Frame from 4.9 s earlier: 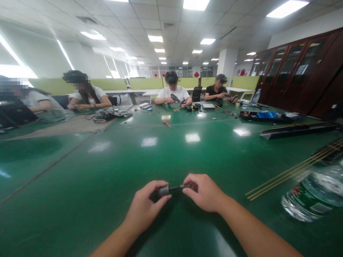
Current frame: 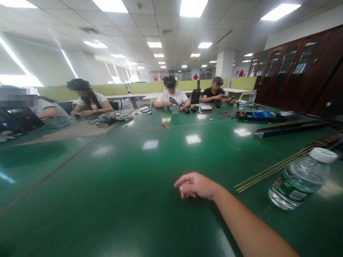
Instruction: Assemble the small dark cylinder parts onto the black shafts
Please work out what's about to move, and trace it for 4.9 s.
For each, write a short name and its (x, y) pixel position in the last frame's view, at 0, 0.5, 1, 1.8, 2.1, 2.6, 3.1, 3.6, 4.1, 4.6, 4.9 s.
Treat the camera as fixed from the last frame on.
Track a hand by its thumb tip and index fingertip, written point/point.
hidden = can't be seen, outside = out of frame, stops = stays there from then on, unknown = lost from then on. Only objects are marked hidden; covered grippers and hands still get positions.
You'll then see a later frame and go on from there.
black shaft with gray cylinder: hidden (123, 186) (168, 186) (172, 187) stops
right hand: (179, 191)/(175, 189) (182, 181)/(180, 178) (187, 184)/(180, 167) (181, 191)/(176, 185) (180, 191)/(177, 186) stops

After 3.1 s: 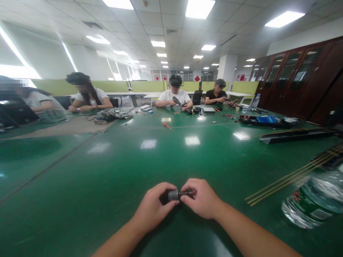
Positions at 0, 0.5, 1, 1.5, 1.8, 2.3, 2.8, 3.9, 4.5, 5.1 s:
left hand: (175, 201)/(176, 193) (175, 201)/(176, 193) (176, 200)/(176, 192) (175, 201)/(175, 192) (175, 200)/(175, 192) (175, 200)/(175, 192) (175, 200)/(175, 191) (174, 198)/(174, 189) (174, 197)/(173, 189) (173, 195)/(172, 187)
right hand: (183, 199)/(182, 196) (184, 199)/(182, 196) (184, 198)/(183, 195) (185, 198)/(183, 195) (185, 197)/(183, 195) (185, 197)/(183, 195) (185, 197)/(184, 195) (186, 194)/(185, 192) (187, 194)/(186, 190) (188, 192)/(186, 189)

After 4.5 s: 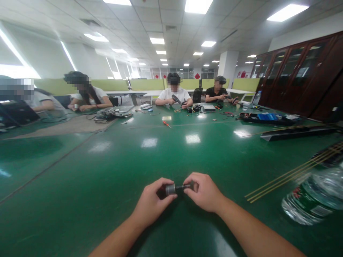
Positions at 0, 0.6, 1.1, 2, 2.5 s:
black shaft with gray cylinder: (174, 189) (173, 187) (171, 186) (170, 185) (168, 184)
left hand: (174, 195)/(173, 187) (173, 193)/(172, 184) (172, 191)/(171, 183) (169, 190)/(170, 182) (168, 188)/(167, 180)

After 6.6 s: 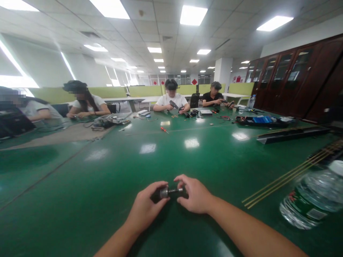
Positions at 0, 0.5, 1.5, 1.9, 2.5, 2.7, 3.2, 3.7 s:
left hand: (165, 198)/(167, 186) (168, 200)/(170, 195) (169, 201)/(170, 196) (169, 201)/(170, 196) (169, 201)/(170, 195) (168, 201)/(169, 195) stops
right hand: (180, 201)/(174, 183) (177, 202)/(174, 192) (177, 200)/(174, 199) (176, 201)/(175, 198) (176, 199)/(175, 198) (176, 199)/(176, 198) (177, 198)/(176, 196) (177, 198)/(177, 194)

